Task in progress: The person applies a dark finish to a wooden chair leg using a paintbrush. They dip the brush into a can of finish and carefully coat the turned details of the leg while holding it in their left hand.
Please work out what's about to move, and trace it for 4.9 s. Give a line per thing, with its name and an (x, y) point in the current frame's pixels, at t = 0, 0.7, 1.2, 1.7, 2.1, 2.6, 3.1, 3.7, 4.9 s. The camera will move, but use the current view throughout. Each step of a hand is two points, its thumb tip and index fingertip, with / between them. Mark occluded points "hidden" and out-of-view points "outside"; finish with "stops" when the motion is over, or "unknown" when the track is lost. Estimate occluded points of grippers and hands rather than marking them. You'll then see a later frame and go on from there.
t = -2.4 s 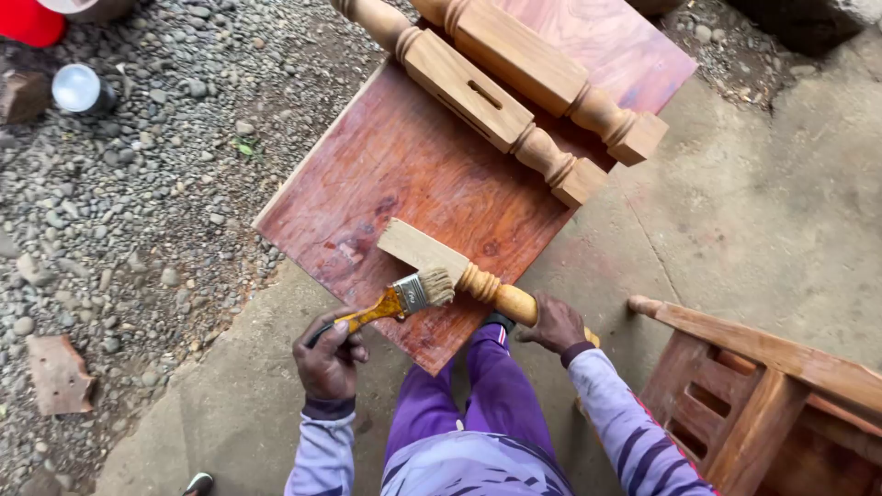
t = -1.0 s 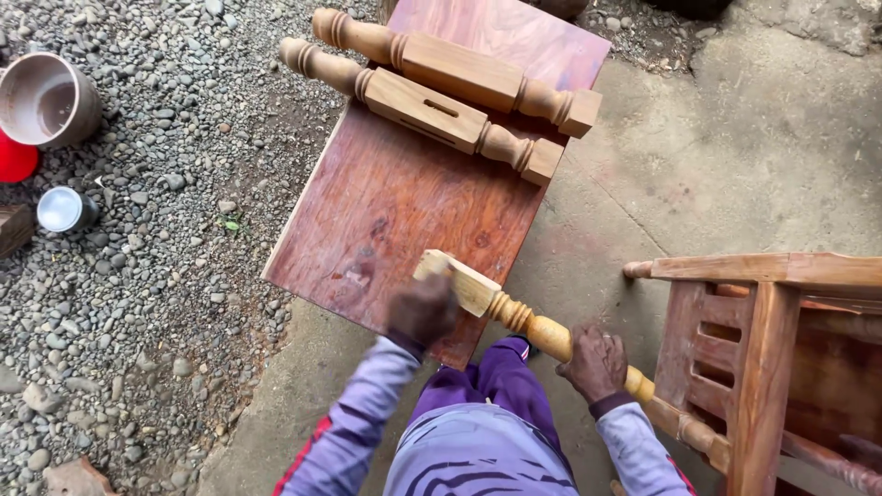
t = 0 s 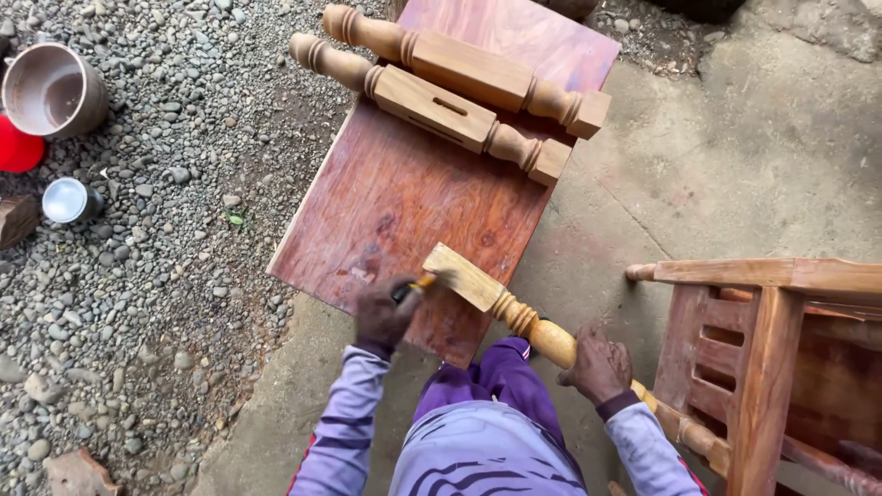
paintbrush with amber handle: (422, 284) (468, 266) (472, 291) (477, 319) (454, 307) (486, 335) (482, 322) (482, 299) (473, 315)
golden turned wooden leg: (535, 331) (538, 338) (536, 338) (530, 336) (530, 350) (531, 354) (535, 358) stops
left hand: (418, 290)/(413, 280) (473, 266)/(464, 263) (525, 287)/(509, 281) (484, 326)/(480, 317) (450, 319)/(447, 305) (488, 347)/(483, 334) (479, 332)/(478, 319) (483, 313)/(482, 302) (472, 329)/(470, 315)
right hand: (560, 383)/(582, 342) (560, 383)/(580, 342) (565, 377)/(578, 343) (558, 396)/(577, 357) (553, 405)/(559, 378) (547, 407)/(554, 386) (556, 404)/(553, 388) (573, 399)/(565, 382) (571, 396)/(560, 374)

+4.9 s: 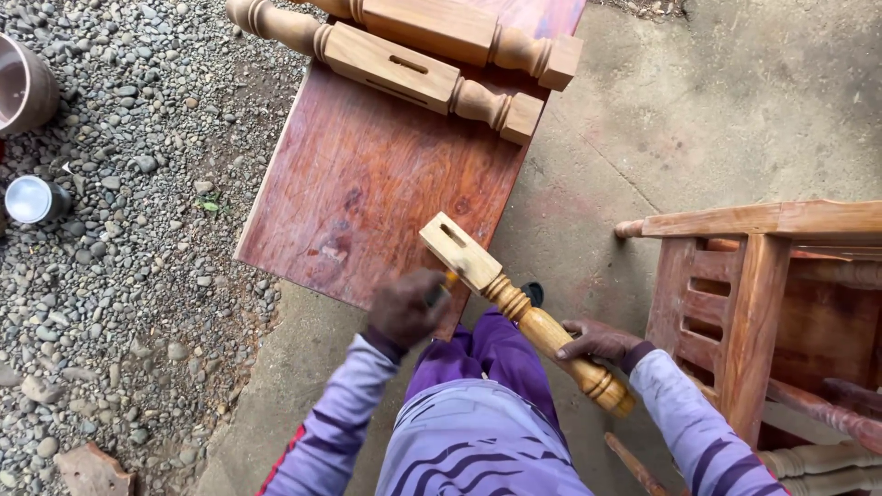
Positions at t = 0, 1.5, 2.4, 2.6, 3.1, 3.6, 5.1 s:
paintbrush with amber handle: (448, 280) hidden (454, 299) (450, 292) (408, 188) (433, 243) hidden
left hand: (447, 293)/(445, 279) (498, 300)/(483, 290) (449, 320)/(446, 305) (447, 311)/(445, 292) (406, 198)/(404, 188) (419, 245)/(423, 241) (500, 301)/(488, 295)
right hand: (558, 355)/(550, 335) (548, 379)/(562, 351) (560, 356)/(544, 353) (564, 345)/(546, 352) (568, 340)/(548, 342) (568, 339)/(546, 343) (541, 381)/(558, 340)

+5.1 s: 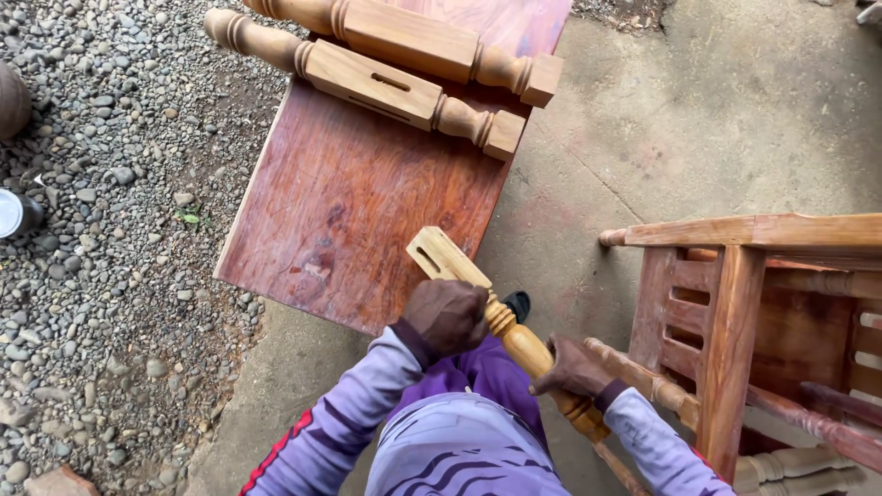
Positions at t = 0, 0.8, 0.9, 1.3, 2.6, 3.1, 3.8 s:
paintbrush with amber handle: hidden (488, 294) hidden hidden (511, 310) (496, 306) (429, 327)
left hand: (488, 313)/(476, 307) (484, 316)/(476, 305) (477, 319)/(464, 312) (501, 312)/(486, 307) (538, 272)/(527, 270) (522, 268)/(514, 264) (429, 345)/(425, 331)
right hand: (531, 392)/(547, 350) (531, 395)/(546, 360) (531, 397)/(548, 354) (533, 390)/(549, 354) (552, 362)/(546, 350) (552, 362)/(547, 348) (529, 383)/(516, 360)

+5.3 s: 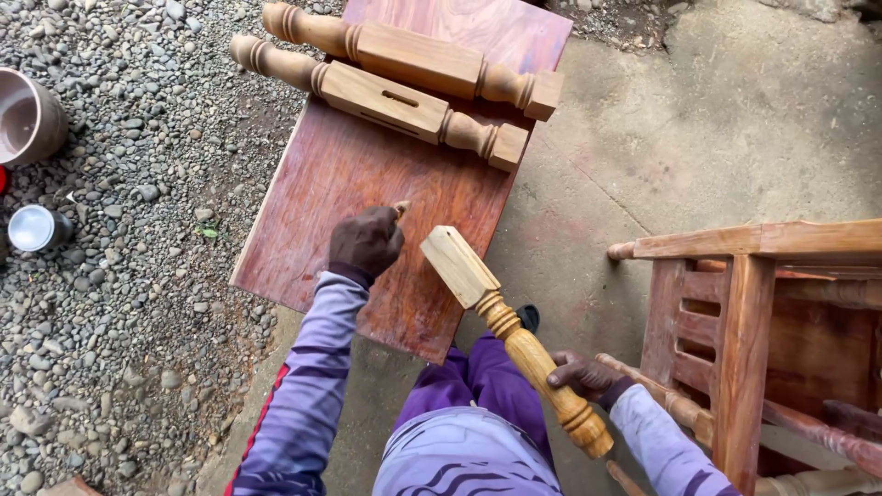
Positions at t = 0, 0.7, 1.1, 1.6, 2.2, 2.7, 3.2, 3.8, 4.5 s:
paintbrush with amber handle: (397, 211) (404, 224) (453, 285) (426, 267) (392, 247) (461, 297) (445, 305) (446, 272) (426, 271)
left hand: (397, 226)/(392, 217) (415, 227)/(405, 229) (481, 260)/(474, 257) (433, 220)/(424, 221) (401, 255)/(394, 246) (457, 313)/(457, 298) (436, 321)/(432, 304) (445, 285)/(436, 283) (419, 280)/(418, 266)
right hand: (552, 380)/(530, 370) (540, 391)/(530, 365) (539, 399)/(542, 371) (538, 399)/(537, 369) (547, 382)/(527, 367) (545, 384)/(537, 360) (556, 391)/(529, 380) (561, 378)/(538, 372) (566, 380)/(541, 373)

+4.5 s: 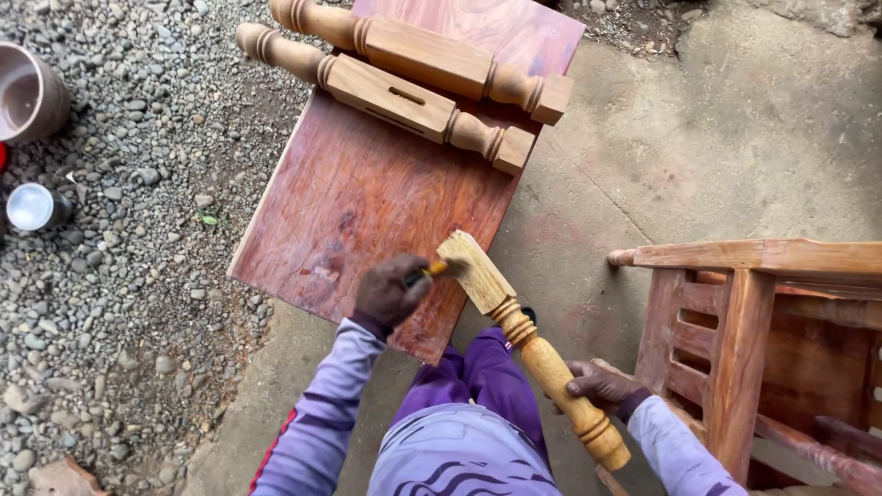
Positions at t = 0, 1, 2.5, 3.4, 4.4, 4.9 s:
paintbrush with amber handle: (434, 269) (461, 259) (435, 302) (477, 364) (497, 359) (488, 362)
golden turned wooden leg: (532, 349) (537, 358) (527, 367) (527, 371) (525, 374) (519, 356)
left hand: (426, 277)/(427, 264) (468, 260)/(455, 257) (427, 313)/(421, 301) (475, 384)/(472, 368) (502, 390)/(490, 385) (487, 386)/(484, 374)
right hand: (570, 384)/(545, 375) (558, 405)/(562, 371) (542, 422)/(561, 378) (548, 415)/(561, 390) (552, 401)/(554, 384) (538, 412)/(540, 385)

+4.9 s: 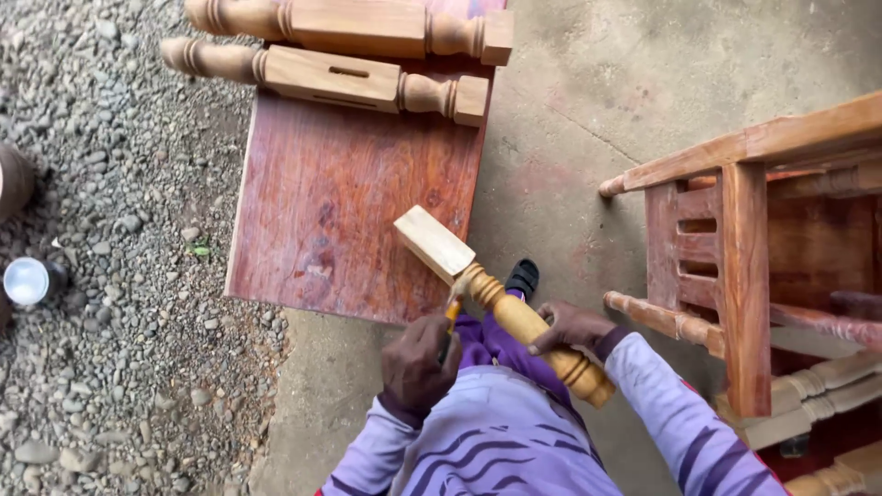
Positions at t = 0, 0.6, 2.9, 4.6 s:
paintbrush with amber handle: (452, 311) (447, 309) (403, 288) hidden
golden turned wooden leg: (503, 304) (513, 317) (284, 100) hidden
left hand: (456, 335)/(450, 323) (447, 340)/(438, 321) (400, 300)/(395, 291) unknown
right hand: (535, 356)/(536, 331) (544, 349)/(523, 340) (549, 283)/(552, 252) (728, 440)/(714, 415)

